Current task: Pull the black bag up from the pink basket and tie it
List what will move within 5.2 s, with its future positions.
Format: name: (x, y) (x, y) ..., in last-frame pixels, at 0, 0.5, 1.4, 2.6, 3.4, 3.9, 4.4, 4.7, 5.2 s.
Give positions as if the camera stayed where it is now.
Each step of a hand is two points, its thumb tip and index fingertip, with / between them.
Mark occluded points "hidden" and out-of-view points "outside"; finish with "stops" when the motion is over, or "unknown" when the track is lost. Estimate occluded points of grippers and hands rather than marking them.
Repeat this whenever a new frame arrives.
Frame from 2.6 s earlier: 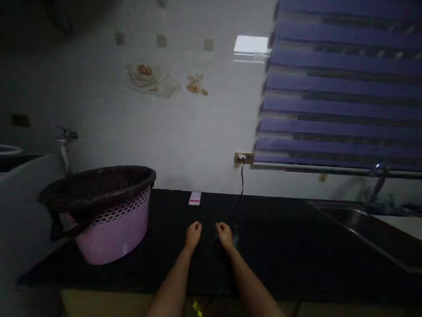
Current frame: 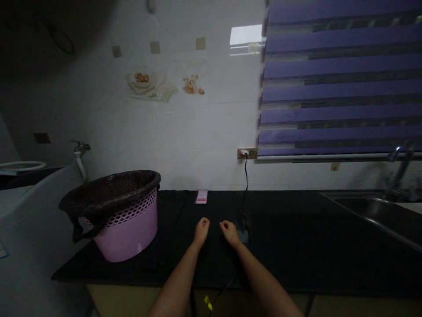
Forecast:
left hand: (211, 219)/(209, 224) (208, 223)/(210, 228) (203, 210)/(203, 216) (200, 196)/(204, 195) (199, 185)/(203, 183) (196, 174)/(200, 172) (190, 163)/(194, 161) (184, 158)/(188, 157) (171, 151)/(175, 151)
right hand: (220, 221)/(221, 228) (222, 223)/(218, 227) (221, 212)/(221, 219) (222, 197)/(222, 201) (221, 186)/(221, 190) (219, 181)/(220, 185) (212, 178)/(213, 181) (206, 177)/(208, 180) (198, 176)/(198, 179)

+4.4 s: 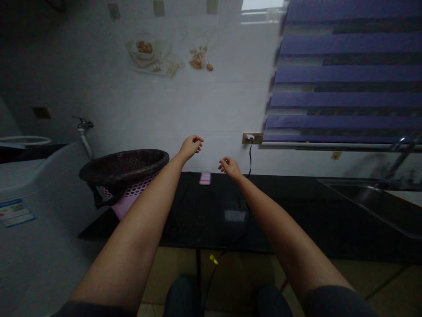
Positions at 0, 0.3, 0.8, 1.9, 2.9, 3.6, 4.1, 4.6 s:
left hand: (199, 143)/(203, 142) (193, 138)/(197, 137) (181, 131)/(185, 130) (154, 124)/(159, 124) (134, 128)/(139, 128) (117, 132)/(122, 131) (95, 140)/(99, 140) (86, 148)/(86, 148)
right hand: (219, 160)/(219, 163) (214, 159)/(214, 162) (205, 157)/(206, 160) (182, 158)/(182, 160) (165, 159)/(167, 161) stops

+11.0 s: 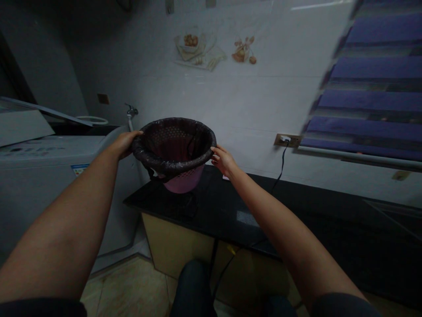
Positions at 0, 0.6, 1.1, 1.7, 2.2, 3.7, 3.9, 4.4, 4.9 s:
pink basket lined with black bag: (177, 156) (186, 159) (199, 161) (212, 164) (220, 169) (237, 182) (239, 183) (244, 186) (245, 186)
left hand: (144, 135)/(145, 136) (153, 137)/(156, 137) unknown
right hand: (209, 147)/(209, 145) (220, 148)/(221, 147) (233, 151)/(233, 151) (249, 152)/(248, 153) (258, 155)/(258, 157) (279, 161)/(281, 163) (281, 162)/(284, 165) (286, 166)/(287, 167) (285, 166)/(285, 170)

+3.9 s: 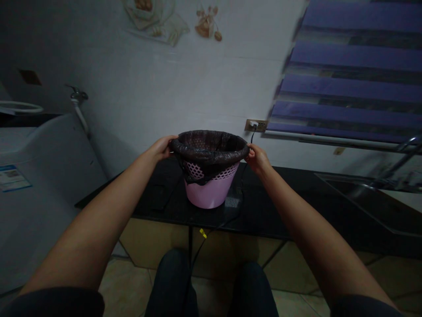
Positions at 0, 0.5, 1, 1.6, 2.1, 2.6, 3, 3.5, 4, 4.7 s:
right hand: (245, 144)/(249, 147) (250, 147)/(252, 149) (250, 148)/(250, 152) (250, 147)/(252, 153) (250, 148)/(253, 153) (250, 149)/(253, 153) (250, 149)/(253, 152) (250, 149)/(255, 154) stops

